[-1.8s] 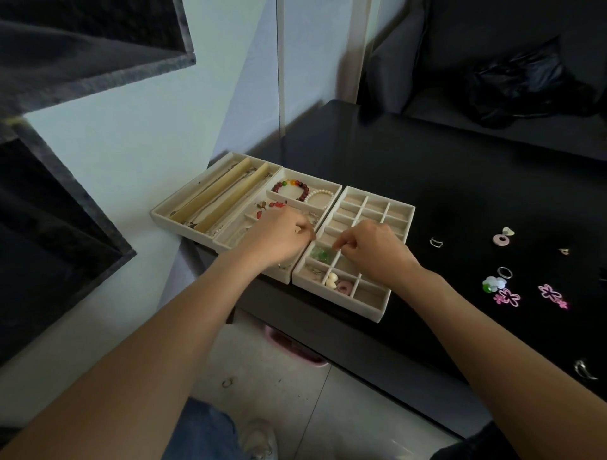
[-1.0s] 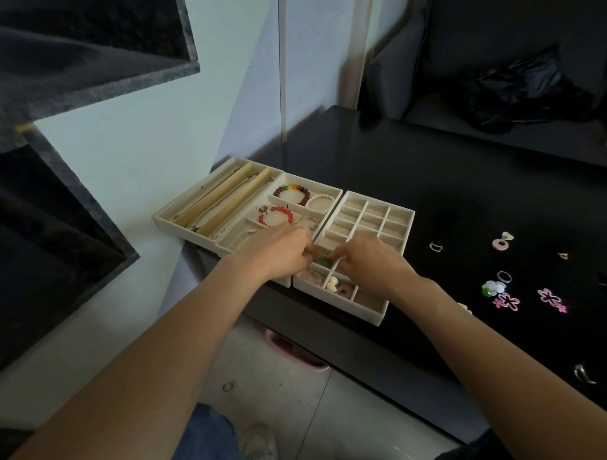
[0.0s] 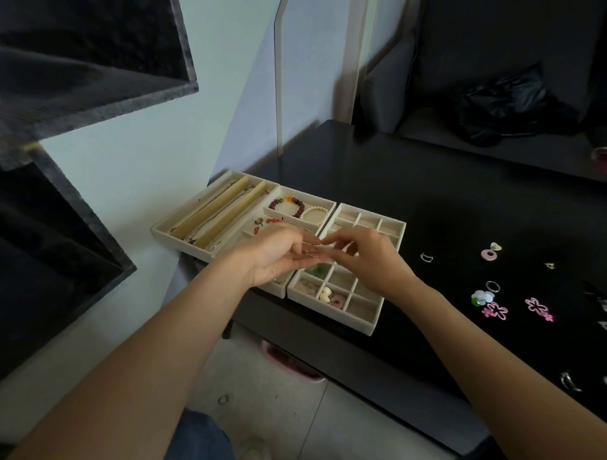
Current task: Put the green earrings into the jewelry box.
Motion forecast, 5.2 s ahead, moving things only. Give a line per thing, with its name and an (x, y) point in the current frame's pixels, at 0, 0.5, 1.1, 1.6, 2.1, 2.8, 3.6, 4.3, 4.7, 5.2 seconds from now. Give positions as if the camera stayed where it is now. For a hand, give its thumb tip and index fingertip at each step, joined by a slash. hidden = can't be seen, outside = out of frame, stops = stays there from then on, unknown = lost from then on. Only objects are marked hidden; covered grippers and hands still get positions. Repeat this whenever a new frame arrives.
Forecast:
silver oval hoop earring: (312, 248) (329, 246) (334, 269) (335, 274) (337, 274) hidden hidden (335, 279) stops
gold D-shaped earring: (427, 258) (427, 258) (427, 258) (427, 258) (427, 258) (415, 264) (402, 270) (344, 252) (324, 249) (324, 251)
left hand: (301, 257)/(325, 246) (312, 257)/(336, 238) (295, 269)/(319, 241) (296, 266)/(320, 239) (299, 260)/(320, 236) (353, 268)/(380, 244) (337, 253)/(357, 236) (304, 249)/(324, 230) (294, 251)/(312, 233) (290, 253)/(308, 240)
right hand: (328, 249)/(320, 239) (333, 248)/(333, 243) (333, 269)/(327, 260) (334, 272)/(336, 264) (337, 267)/(333, 264) (417, 271)/(407, 244) (405, 271)/(397, 263) (343, 253)/(342, 244) (321, 250)/(315, 246) (328, 242)/(322, 233)

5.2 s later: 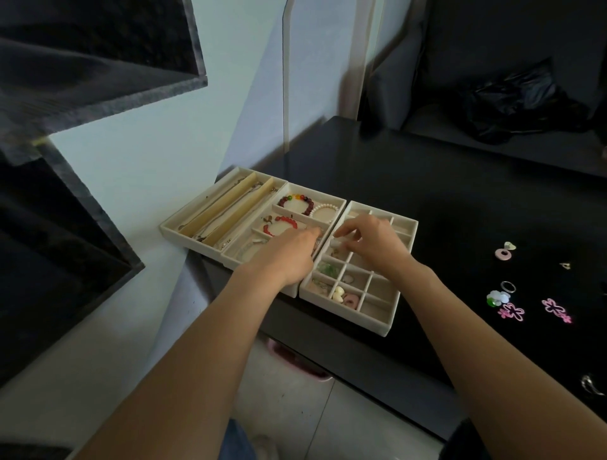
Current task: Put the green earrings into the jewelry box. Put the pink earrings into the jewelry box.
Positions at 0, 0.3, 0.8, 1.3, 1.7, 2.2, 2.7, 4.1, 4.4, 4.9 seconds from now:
silver oval hoop earring: (508, 286) (508, 286) (508, 286) (508, 286) (508, 286) (492, 279) (476, 272) hidden (361, 283) (358, 282)
pink ring earring with cream heart: (505, 252) (505, 252) (505, 252) (505, 252) (505, 252) (519, 272) (507, 275) (384, 231) stops
left hand: (302, 252)/(320, 238) (304, 253)/(322, 242) (307, 259)/(326, 237) (397, 240)/(426, 212) (481, 288)/(511, 266) (483, 273)/(483, 261) (481, 269)/(477, 266) (353, 264)/(352, 268) (357, 258)/(356, 254) (366, 269)/(350, 237)
right hand: (340, 241)/(334, 232) (339, 247)/(334, 240) (332, 246)/(335, 236) (466, 253)/(451, 236) (528, 288)/(506, 241) (519, 281)/(518, 272) (511, 278)/(499, 265) (385, 227)/(383, 224) stops

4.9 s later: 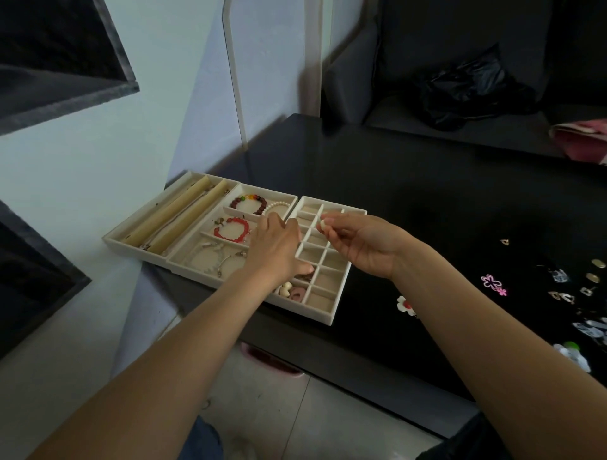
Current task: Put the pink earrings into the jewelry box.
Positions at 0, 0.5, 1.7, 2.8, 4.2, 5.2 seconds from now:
pink ring earring with cream heart: (322, 224) (321, 225) (330, 273) (319, 300) (325, 303) (328, 304)
left hand: (313, 263)/(296, 232) (304, 256)/(292, 231) (322, 264)/(324, 264) (313, 300)/(313, 292) (319, 302)/(323, 297) (322, 299)/(323, 295)
right hand: (322, 222)/(318, 218) (321, 223)/(315, 219) (323, 264)/(318, 268) (317, 288)/(318, 287) (341, 296)/(317, 295) (352, 292)/(326, 285)

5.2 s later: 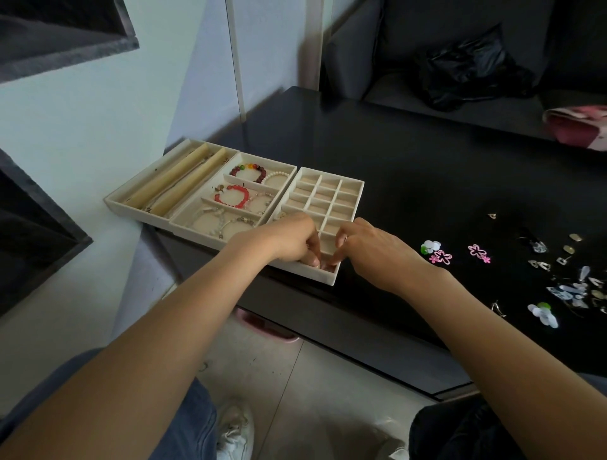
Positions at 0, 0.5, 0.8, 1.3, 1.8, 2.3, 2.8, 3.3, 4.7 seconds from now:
white flower earring with green leaf: (431, 247) (431, 247) (431, 247) (431, 247) (431, 247) (441, 245) (405, 223) (329, 219) (330, 245)
left hand: (320, 260)/(321, 258) (323, 258)/(318, 255) (321, 258)/(320, 257) (335, 220)/(346, 204) (409, 247)/(426, 233) (434, 235)/(434, 229) (404, 209)/(409, 205) (331, 215)/(329, 215) (327, 240)/(320, 236)
right hand: (349, 254)/(324, 249) (351, 255)/(319, 254) (348, 255)/(318, 255) (367, 234)/(347, 224) (444, 258)/(431, 235) (448, 238)/(439, 234) (400, 217)/(399, 208) (332, 222)/(331, 225) (334, 240)/(335, 242)

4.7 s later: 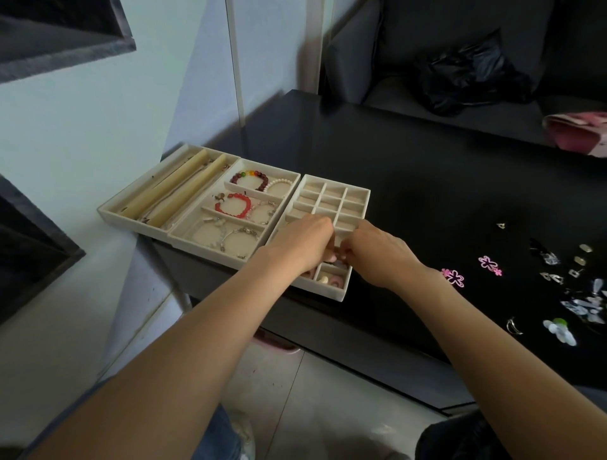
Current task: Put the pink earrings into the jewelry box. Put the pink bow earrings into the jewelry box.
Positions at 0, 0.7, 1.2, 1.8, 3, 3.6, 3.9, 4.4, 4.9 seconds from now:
pink bow earring: (453, 277) (453, 277) (453, 277) (453, 277) (451, 256) (450, 251) (436, 216) (351, 226) (327, 228)
pink bow earring: (490, 266) (490, 266) (490, 266) (490, 266) (487, 274) (472, 256) (463, 241) (379, 241) (363, 234)
left hand: (335, 253)/(327, 249) (330, 246)/(331, 249) (298, 241)/(324, 237) (299, 239)/(322, 233) (447, 259)/(449, 246) (445, 244)/(446, 242) (428, 207)/(431, 211) (359, 233)/(355, 214) (323, 220)/(326, 212)
right hand: (342, 253)/(342, 254) (345, 254)/(336, 256) (332, 254)/(327, 251) (335, 250)/(328, 249) (486, 274)/(467, 258) (477, 258)/(470, 246) (463, 222)/(449, 218) (355, 223)/(345, 226) (333, 229)/(331, 229)

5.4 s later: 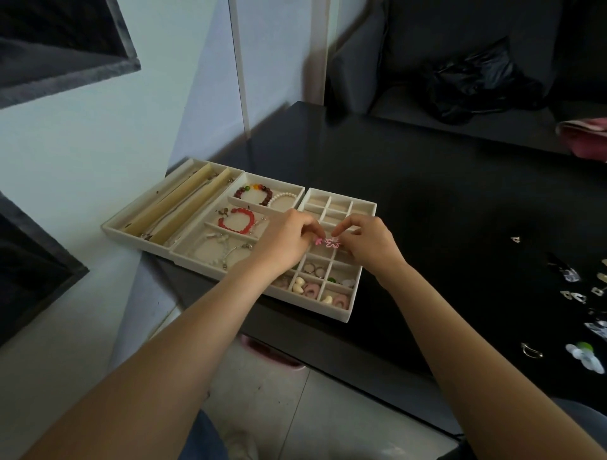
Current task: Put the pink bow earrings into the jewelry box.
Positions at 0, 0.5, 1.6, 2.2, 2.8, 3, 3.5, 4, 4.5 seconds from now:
pink bow earring: (357, 245) (341, 239) hidden hidden (348, 237) (330, 236) (322, 228) (323, 229) (320, 235)
left hand: (315, 231)/(327, 234) (311, 237)/(317, 240) (316, 236)/(312, 237) (301, 239)/(318, 241) (292, 239)/(324, 233) (298, 227)/(325, 218) (320, 223)/(325, 220) (325, 232)/(329, 223) (326, 227)/(334, 222)
right hand: (338, 233)/(332, 234) (327, 242)/(323, 240) (333, 243)/(326, 238) (342, 263)/(327, 244) (331, 238)/(323, 226) (329, 239)/(319, 220) (318, 236)/(318, 229) (332, 225)/(330, 221) (320, 227)/(336, 205)

